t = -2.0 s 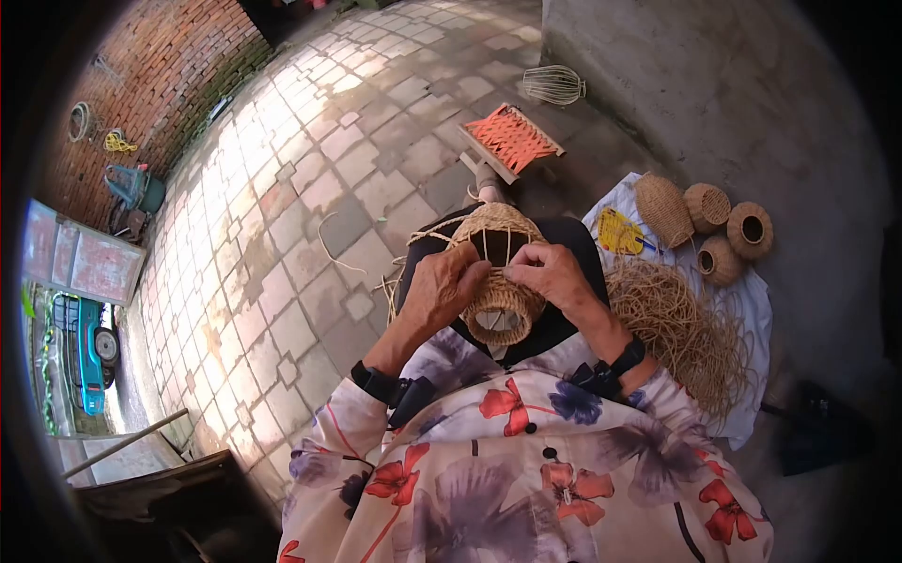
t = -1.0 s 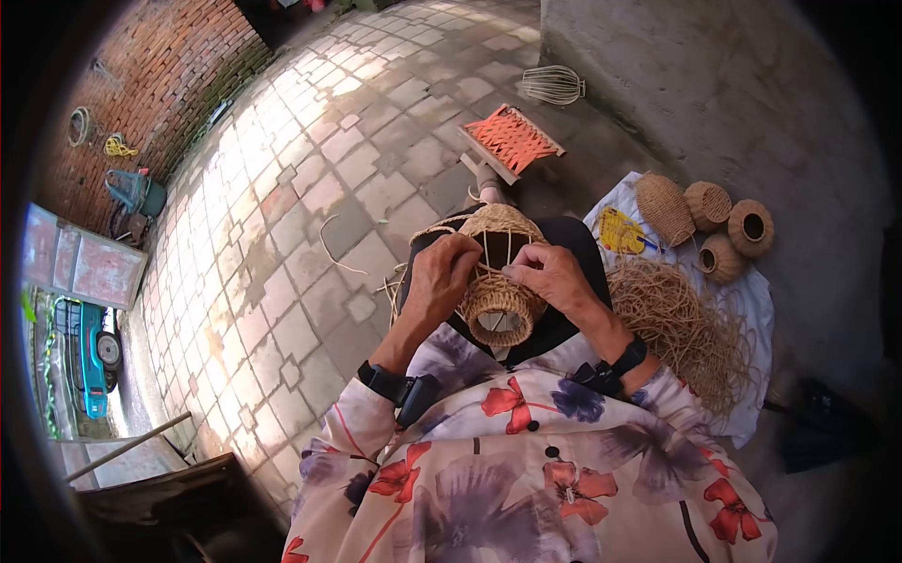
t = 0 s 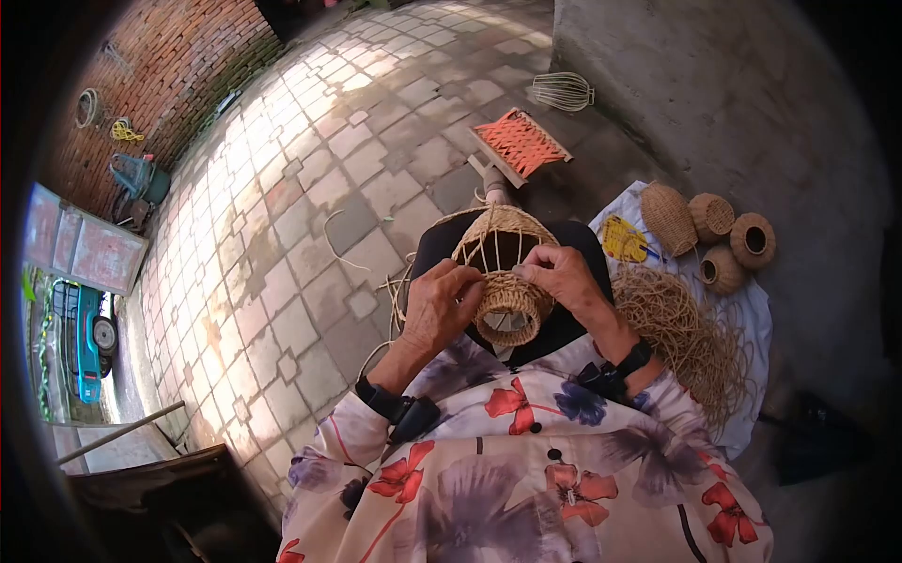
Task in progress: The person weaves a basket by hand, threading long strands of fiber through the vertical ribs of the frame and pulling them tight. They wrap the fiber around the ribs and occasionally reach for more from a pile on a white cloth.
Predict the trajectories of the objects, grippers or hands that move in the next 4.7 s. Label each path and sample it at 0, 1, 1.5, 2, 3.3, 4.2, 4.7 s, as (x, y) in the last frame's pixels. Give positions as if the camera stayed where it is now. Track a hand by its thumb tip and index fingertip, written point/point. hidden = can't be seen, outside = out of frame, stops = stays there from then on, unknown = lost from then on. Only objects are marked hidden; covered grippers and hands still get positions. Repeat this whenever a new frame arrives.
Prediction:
long tan weaving strand: (476, 259) (464, 260) (451, 293) (464, 300) (456, 271) (496, 243) (412, 301)
left hand: (475, 284)/(474, 278) (471, 283)/(473, 273) (445, 287)/(449, 284) (457, 314)/(461, 310) (450, 265)/(444, 275) (487, 249)/(481, 239) (386, 300)/(380, 290)
right hand: (517, 270)/(528, 277) (532, 263)/(537, 274) (532, 265)/(537, 275) (529, 274)/(536, 282) (535, 246)/(535, 237) (546, 264)/(547, 259) (548, 265)/(550, 260)

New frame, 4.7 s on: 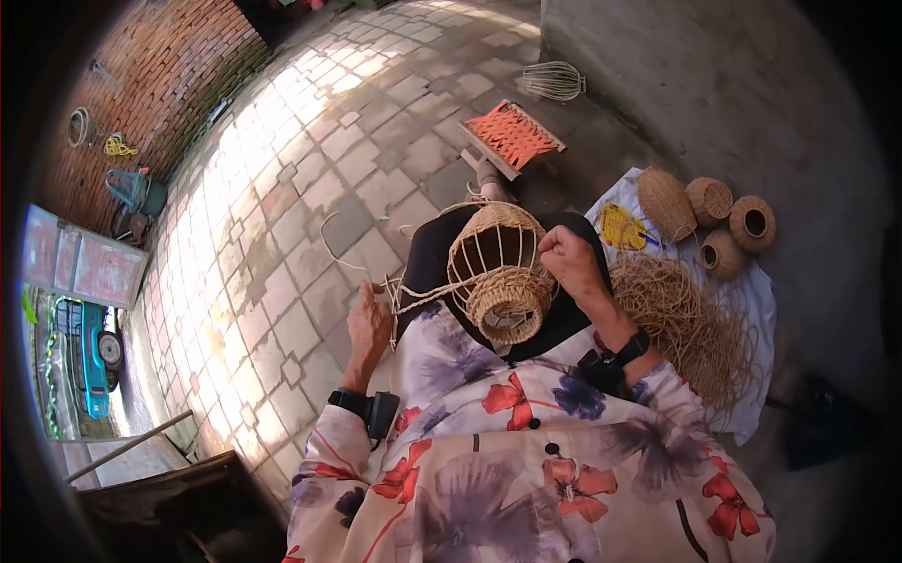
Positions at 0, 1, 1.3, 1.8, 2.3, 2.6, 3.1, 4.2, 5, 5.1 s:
long tan weaving strand: (409, 300) (452, 258) (462, 269) (467, 248) (428, 301) (452, 249) (480, 244) (458, 252) (477, 251) (472, 243)
left hand: (382, 300)/(376, 291) (455, 261)/(458, 271) (466, 261)/(470, 269) (480, 254)/(464, 235) (418, 291)/(417, 293) (443, 247)/(451, 249) (470, 247)/(476, 237) (443, 264)/(446, 256) (480, 256)/(473, 240) (477, 256)/(468, 241)
right hand: (542, 257)/(544, 252) (540, 247)/(540, 243) (543, 248)/(543, 244) (541, 248)/(542, 244) (548, 245)/(550, 241) (553, 247)/(554, 243) (554, 237)/(567, 224) (544, 248)/(547, 235) (554, 253)/(559, 246) (555, 254)/(561, 246)

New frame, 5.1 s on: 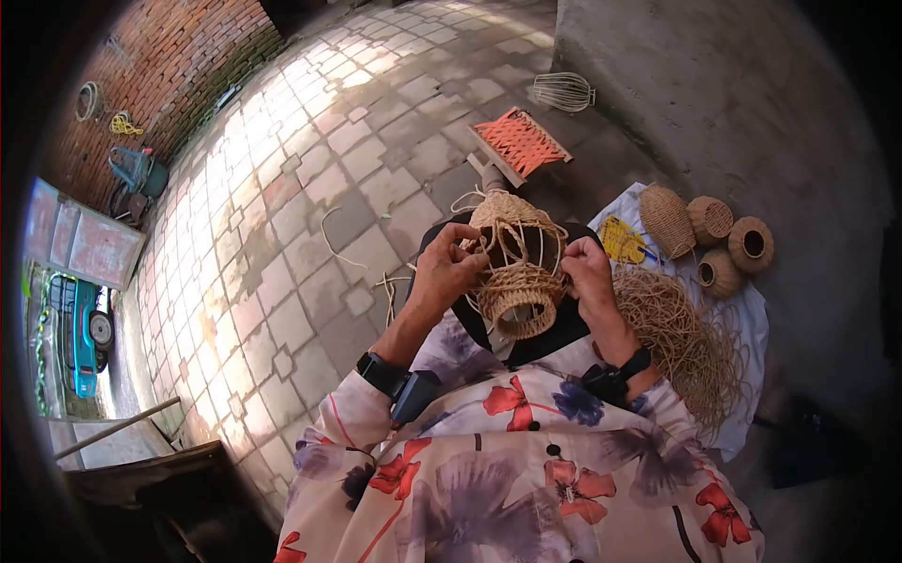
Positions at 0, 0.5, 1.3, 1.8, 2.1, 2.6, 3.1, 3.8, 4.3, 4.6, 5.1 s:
long tan weaving strand: (481, 246) (441, 262) (396, 310) (539, 239) (591, 236) (603, 221) (595, 252) (505, 257) (363, 304) (443, 277) (357, 291)
left hand: (486, 259)/(477, 244) (444, 266)/(438, 253) (359, 323)/(351, 326) (468, 279)/(470, 274) (474, 281)/(474, 285) (474, 278)/(469, 273) (484, 266)/(482, 289) (473, 276)/(470, 276) (294, 326)/(292, 331) (435, 276)/(432, 262) (279, 309)/(282, 310)
right hand: (560, 263)/(567, 255) (562, 257)/(567, 249) (539, 243)/(542, 229) (572, 245)/(564, 228) (658, 204)/(656, 197) (679, 284)/(676, 256) (666, 255)/(667, 248) (551, 259)/(544, 257) (552, 254)/(558, 246) (549, 257)/(552, 249) (553, 254)/(561, 248)

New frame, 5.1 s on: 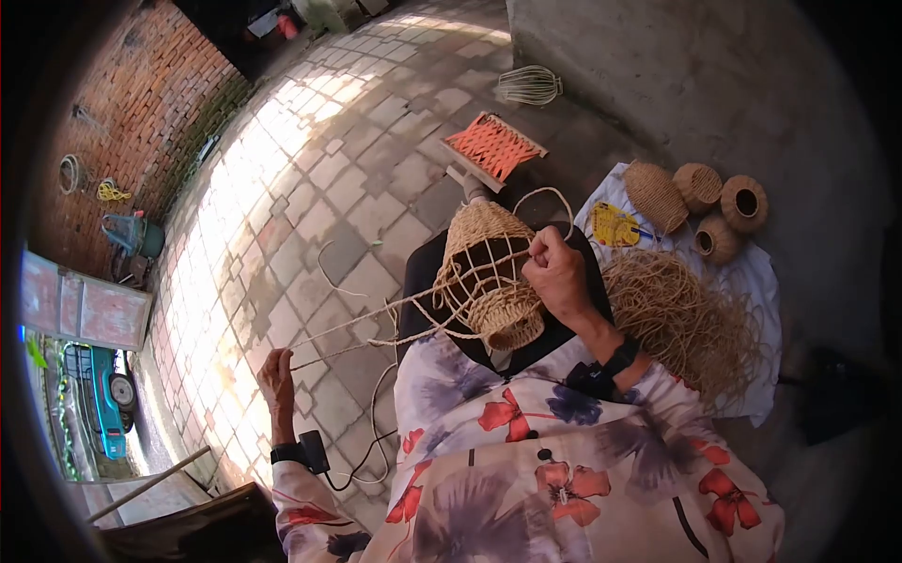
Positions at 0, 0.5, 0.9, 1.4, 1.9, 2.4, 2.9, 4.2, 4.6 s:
partly woven basket: (492, 273) (489, 273) (489, 271) (488, 267) (495, 265) (507, 256) (470, 236) (492, 272) (492, 274)
long tan weaving strand: (355, 324) (521, 244) (423, 212) (439, 225) (511, 254) (523, 217) (553, 293) (459, 272) (452, 283)
left hand: (284, 352)/(288, 353) (490, 262)/(500, 239) (311, 230)/(322, 170) (386, 229)/(394, 188) (508, 274)/(494, 265) (497, 243)/(480, 254) (475, 228)/(458, 231) (433, 250)/(436, 244) (446, 290)/(448, 280)
right hand: (531, 259)/(537, 252) (522, 267)/(530, 255) (519, 271)/(528, 259) (529, 278)/(518, 247) (532, 250)/(534, 245) (545, 200)/(545, 190) (557, 171)/(553, 183) (531, 258)/(534, 265) (531, 260)/(536, 271)

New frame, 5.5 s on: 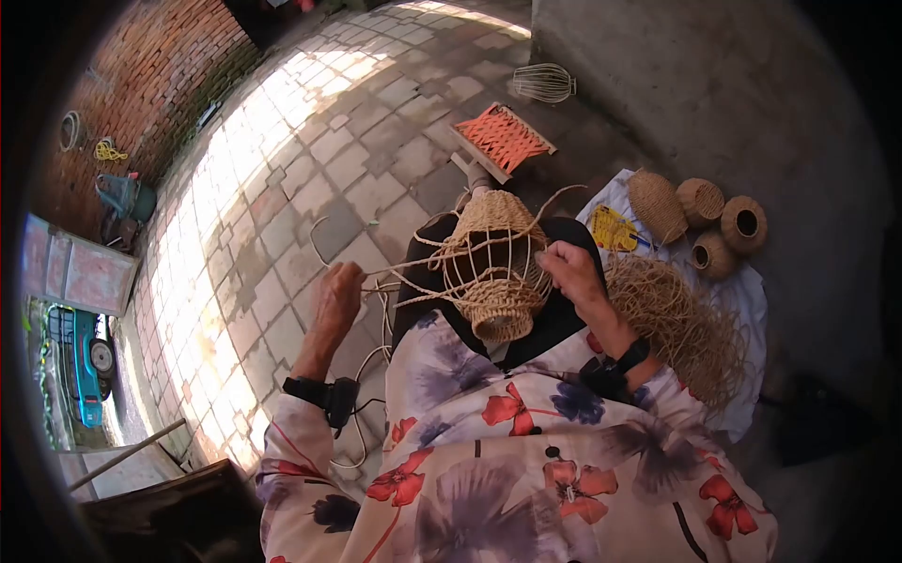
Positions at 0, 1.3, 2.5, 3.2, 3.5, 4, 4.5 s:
partly woven basket: (496, 263) (498, 262) (511, 259) (502, 261) (524, 262) stops
long tan weaving strand: (399, 270) (441, 281) (565, 239) (491, 229) (512, 229) (529, 231) (537, 227)
left hand: (365, 275)/(357, 277) (438, 293)/(433, 292) (534, 291)/(570, 258) (471, 229)/(475, 214) (495, 210)/(497, 189) (514, 217)/(533, 190) (524, 249)/(529, 221)
right hand: (540, 253)/(545, 266) (543, 258)/(547, 265) (547, 277)/(543, 280) (540, 281)/(540, 277) (545, 275)/(551, 262) (531, 270)/(518, 263) (537, 260)/(527, 255)

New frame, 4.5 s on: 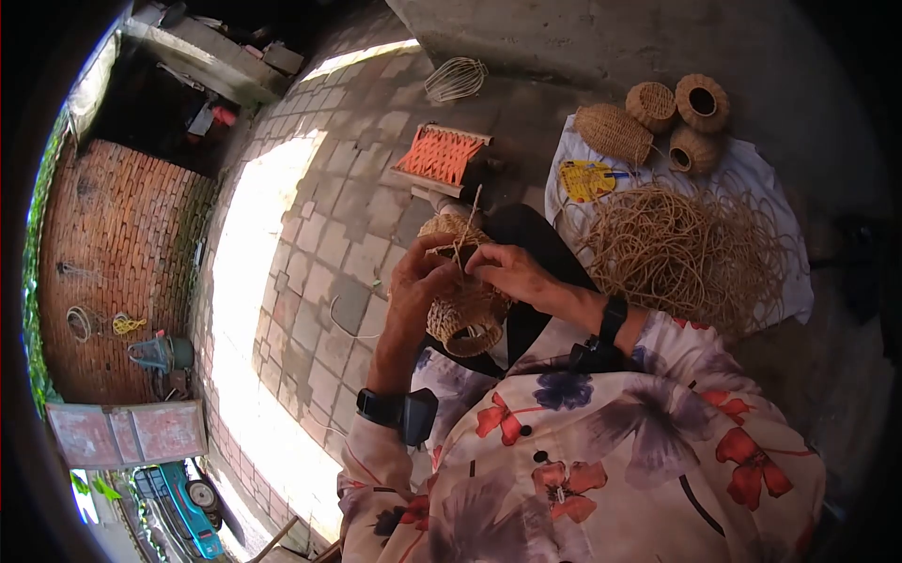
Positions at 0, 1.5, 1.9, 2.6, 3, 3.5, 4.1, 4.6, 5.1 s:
partly woven basket: (461, 284) (449, 289) (448, 289) (437, 296) (444, 291) (446, 291) stops
long tan weaving strand: (461, 243) (402, 293) (397, 337) (415, 284) (408, 285) (403, 344) (409, 304) (394, 274) (398, 314)
left hand: (455, 271)/(449, 243) (411, 306)/(401, 292) (373, 315)/(381, 327) (419, 300)/(421, 294) (406, 299)/(404, 285) (429, 356)/(431, 350) (411, 309)/(415, 309) (427, 289)/(419, 274) (392, 331)/(381, 324)
right hand: (478, 271)/(470, 270) (480, 277)/(474, 276) (484, 277)/(478, 277) (442, 279)/(432, 269) (466, 266)/(458, 254) (466, 262)/(460, 253) (472, 264)/(468, 258) (476, 266)/(471, 260) (489, 269)/(485, 262)

